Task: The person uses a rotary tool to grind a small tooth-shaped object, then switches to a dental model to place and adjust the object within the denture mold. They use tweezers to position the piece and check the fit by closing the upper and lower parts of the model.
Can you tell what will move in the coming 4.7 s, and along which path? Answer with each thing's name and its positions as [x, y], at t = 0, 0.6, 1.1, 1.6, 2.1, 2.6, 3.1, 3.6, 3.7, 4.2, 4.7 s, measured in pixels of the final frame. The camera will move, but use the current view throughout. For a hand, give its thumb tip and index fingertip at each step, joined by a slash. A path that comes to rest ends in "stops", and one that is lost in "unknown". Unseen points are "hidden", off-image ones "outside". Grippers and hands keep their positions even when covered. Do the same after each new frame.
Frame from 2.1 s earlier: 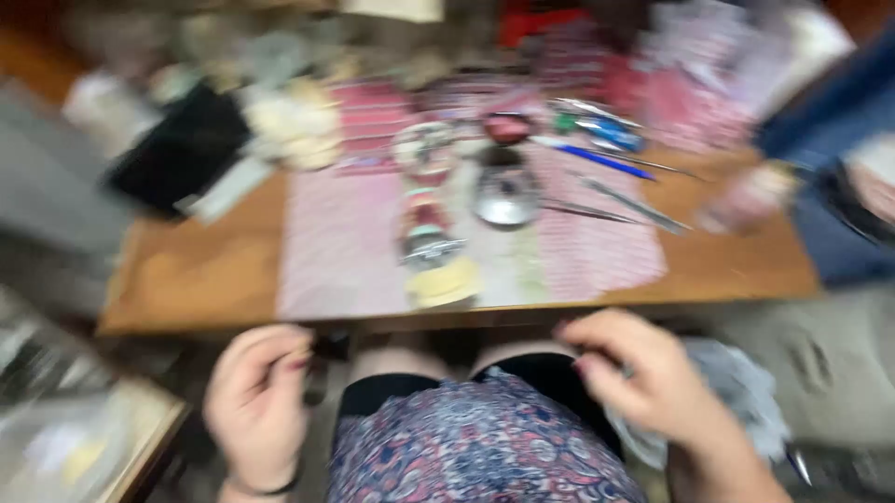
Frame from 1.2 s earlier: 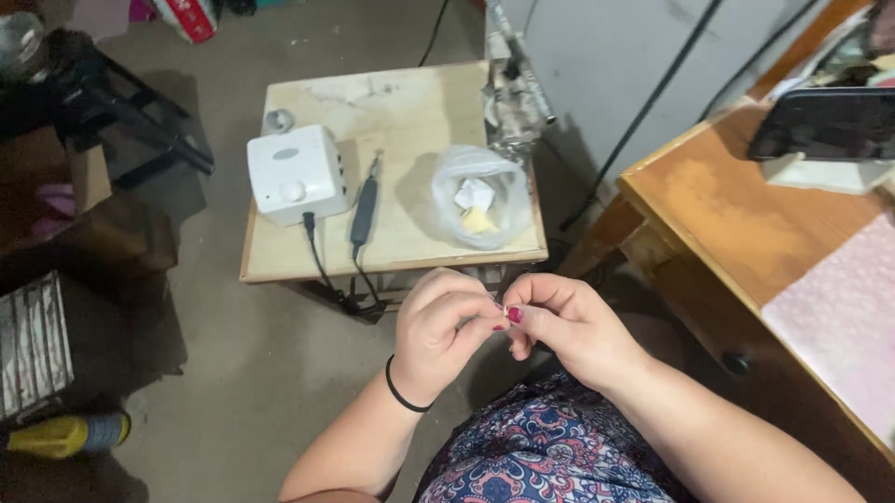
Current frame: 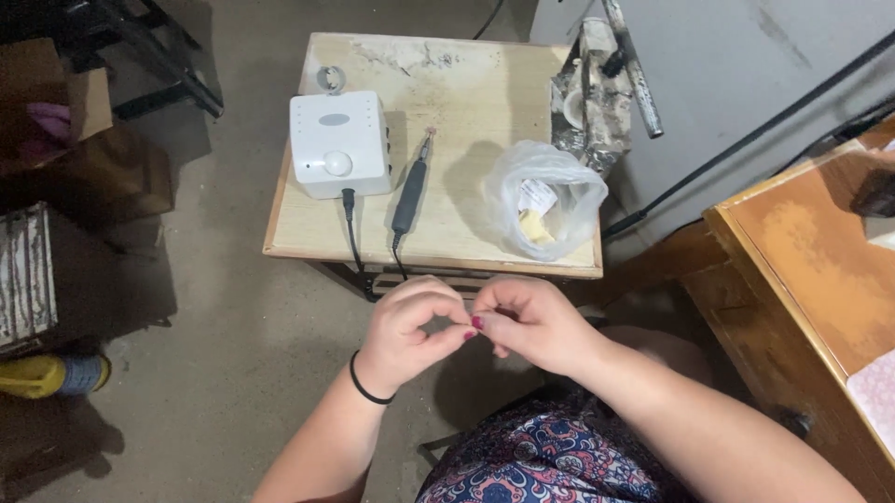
dark grey rotary handpiece: [411, 191] [423, 177] [487, 247] [580, 330] [687, 374] [725, 383] [729, 378] [688, 353] [683, 353] [673, 360] [666, 358]
small artificial tooth: [473, 326] hidden hidden hidden [628, 368] [662, 388] [666, 382] [640, 352] [641, 352] [651, 357] [649, 356]
left hand: [474, 320]/[468, 321] [386, 190]/[381, 184] [377, 195]/[381, 190] [538, 320]/[525, 318] [636, 372]/[632, 369] [671, 391]/[662, 389] [673, 382]/[666, 384] [656, 362]/[635, 350] [656, 361]/[635, 350] [666, 367]/[644, 355] [664, 360]/[645, 353]
right hand: [477, 319]/[478, 331] [427, 210]/[433, 192] [469, 240]/[468, 247] [535, 313]/[533, 309] [629, 367]/[620, 367] [667, 380]/[658, 387] [669, 377]/[663, 388] [658, 352]/[650, 334] [654, 349]/[647, 352] [631, 357]/[657, 369] [633, 358]/[649, 368]

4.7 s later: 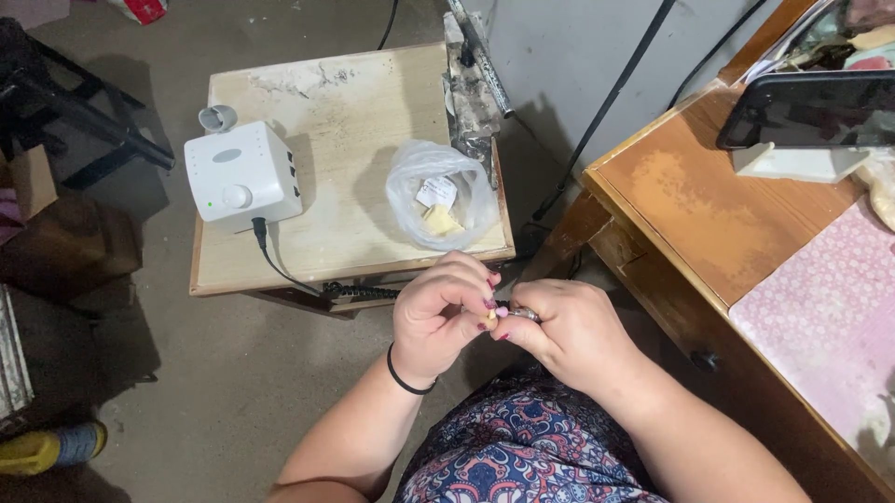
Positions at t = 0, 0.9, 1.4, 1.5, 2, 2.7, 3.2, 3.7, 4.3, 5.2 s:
dark grey rotary handpiece: [527, 314] [529, 315] [531, 314] [531, 312] [530, 313] [530, 311] [526, 308] [526, 308] [550, 293] [513, 287]
left hand: [499, 316]/[492, 313] [501, 317]/[492, 314] [505, 313]/[493, 310] [505, 312]/[494, 310] [504, 309]/[493, 307] [503, 313]/[494, 309] [503, 311]/[493, 308] [500, 311]/[491, 308] [494, 303]/[492, 308] [369, 239]/[370, 240]
right hand: [493, 320]/[525, 327] [495, 319]/[528, 327] [497, 316]/[529, 321] [496, 314]/[530, 320] [497, 314]/[531, 317] [495, 319]/[528, 313] [494, 318]/[521, 313] [491, 315]/[518, 311] [500, 308]/[498, 307] [483, 293]/[497, 292]

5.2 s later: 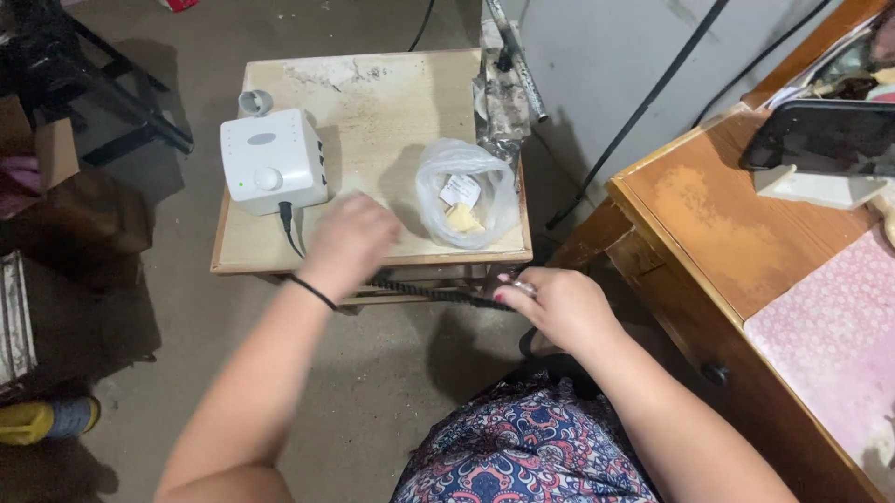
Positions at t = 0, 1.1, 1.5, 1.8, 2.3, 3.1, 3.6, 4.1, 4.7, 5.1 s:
dark grey rotary handpiece: [529, 291] [381, 203] [395, 211] [395, 211] [395, 211] hidden hidden hidden hidden hidden
small artificial tooth: hidden hidden [544, 310] [829, 445] hidden hidden hidden hidden hidden hidden
left hand: [397, 230]/[398, 232] [354, 208]/[354, 203] [536, 310]/[549, 304] [844, 455]/[847, 457] outside outside outside outside outside outside
right hand: [506, 290]/[517, 291] [368, 223]/[356, 199] [543, 331]/[555, 300] [816, 460]/[835, 444] outside outside outside outside outside outside

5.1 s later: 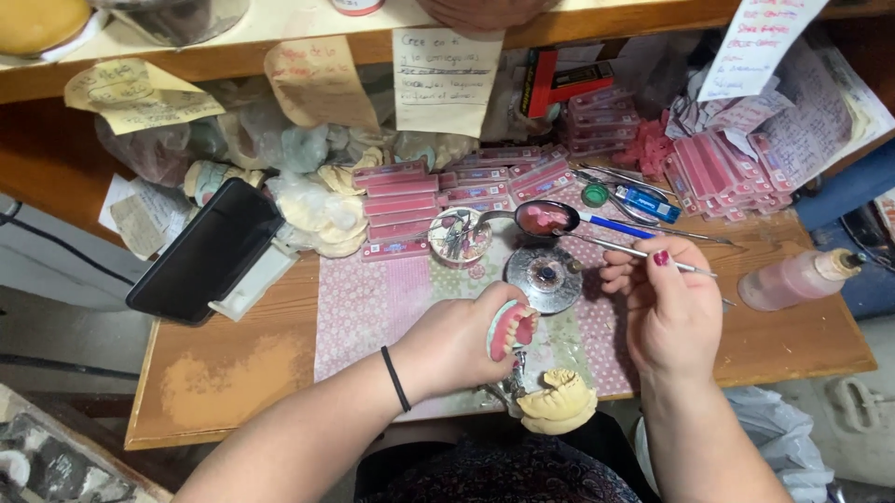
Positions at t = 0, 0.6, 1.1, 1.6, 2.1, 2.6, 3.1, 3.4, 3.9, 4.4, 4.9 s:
hinged dental model with pink wax denture: [534, 365] [531, 368] [530, 366] [528, 366] [527, 366] [525, 369] [511, 366] [508, 356] [510, 356] [508, 357] [510, 369]
thin metal wax spatula: [636, 253] [644, 265] [618, 321] [586, 371] [632, 354] [645, 263] [645, 295] [637, 301] [625, 307] stops
left hand: [511, 362]/[517, 305] [505, 363]/[518, 308] [505, 362]/[518, 307] [506, 358]/[520, 308] [509, 361]/[519, 304] [503, 354]/[521, 305] [498, 344]/[512, 310] [496, 341]/[512, 299] [496, 339]/[513, 298] [490, 343]/[511, 300] [483, 342]/[520, 311]
right hand: [660, 252]/[643, 246] [652, 260]/[639, 258] [637, 323]/[621, 319] [600, 388]/[580, 376] [633, 364]/[618, 349] [648, 268]/[640, 259] [653, 299]/[647, 296] [632, 312]/[622, 306] [609, 331]/[612, 331] [614, 330]/[606, 321] [596, 343]/[604, 334]

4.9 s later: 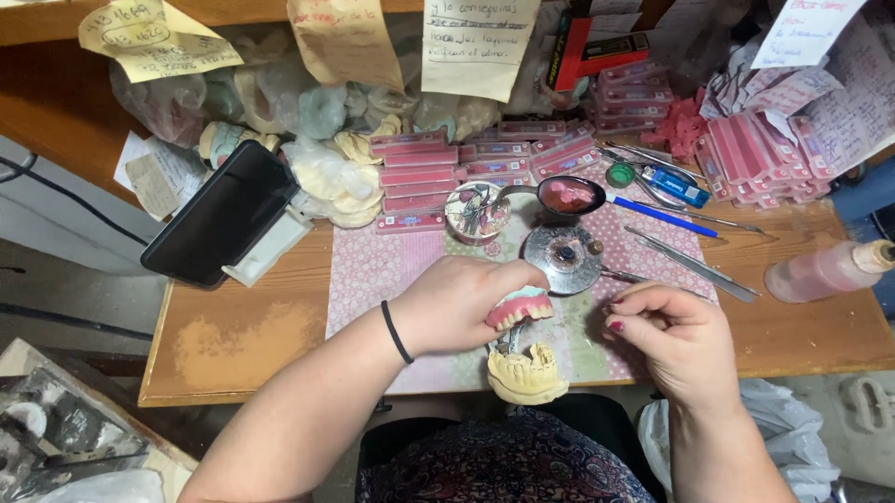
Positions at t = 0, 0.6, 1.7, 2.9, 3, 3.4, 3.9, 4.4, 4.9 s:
hinged dental model with pink wax denture: [523, 344] [529, 351] [532, 360] [512, 354] [512, 353] [508, 344] [500, 339] [510, 378] [508, 382]
left hand: [496, 317]/[537, 286] [512, 328]/[543, 296] [526, 340]/[545, 311] [499, 327]/[502, 302] [505, 328]/[503, 299] [501, 322]/[494, 295] [498, 322]/[486, 295] [506, 382]/[483, 386] [495, 382]/[498, 381]
right hand: [612, 323]/[621, 315] [578, 340]/[574, 330] [544, 364]/[543, 351] [537, 344]/[516, 307] [535, 343]/[516, 304] [516, 336]/[502, 288] [506, 320]/[497, 276] [517, 352]/[508, 320] [515, 356]/[505, 323]

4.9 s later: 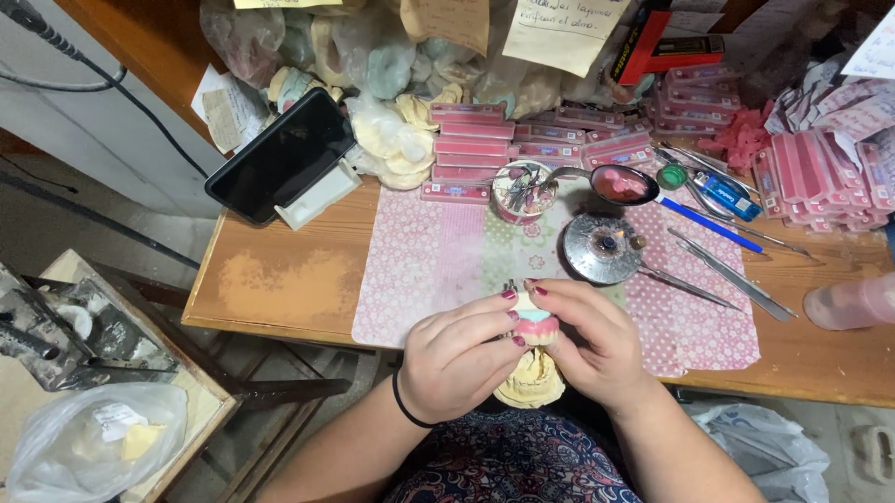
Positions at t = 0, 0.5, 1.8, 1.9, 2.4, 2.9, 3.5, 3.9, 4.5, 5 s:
hinged dental model with pink wax denture: [531, 349] [533, 349] [527, 349] [527, 347] [524, 335] [525, 338] [526, 336] [531, 333] stops
left hand: [521, 345]/[524, 345] [520, 353]/[521, 346] [519, 385]/[507, 296] [519, 429]/[508, 289] [526, 379]/[509, 284] [527, 367]/[511, 295] [521, 358]/[519, 294] [509, 332]/[532, 282] [522, 330]/[534, 284] [502, 319]/[529, 278]
right hand: [539, 329]/[536, 296] [540, 332]/[536, 299] [547, 331]/[534, 293] [551, 333]/[533, 288] [530, 399]/[537, 286] [530, 391]/[535, 296] [531, 387]/[535, 299] [531, 378]/[542, 295] stops

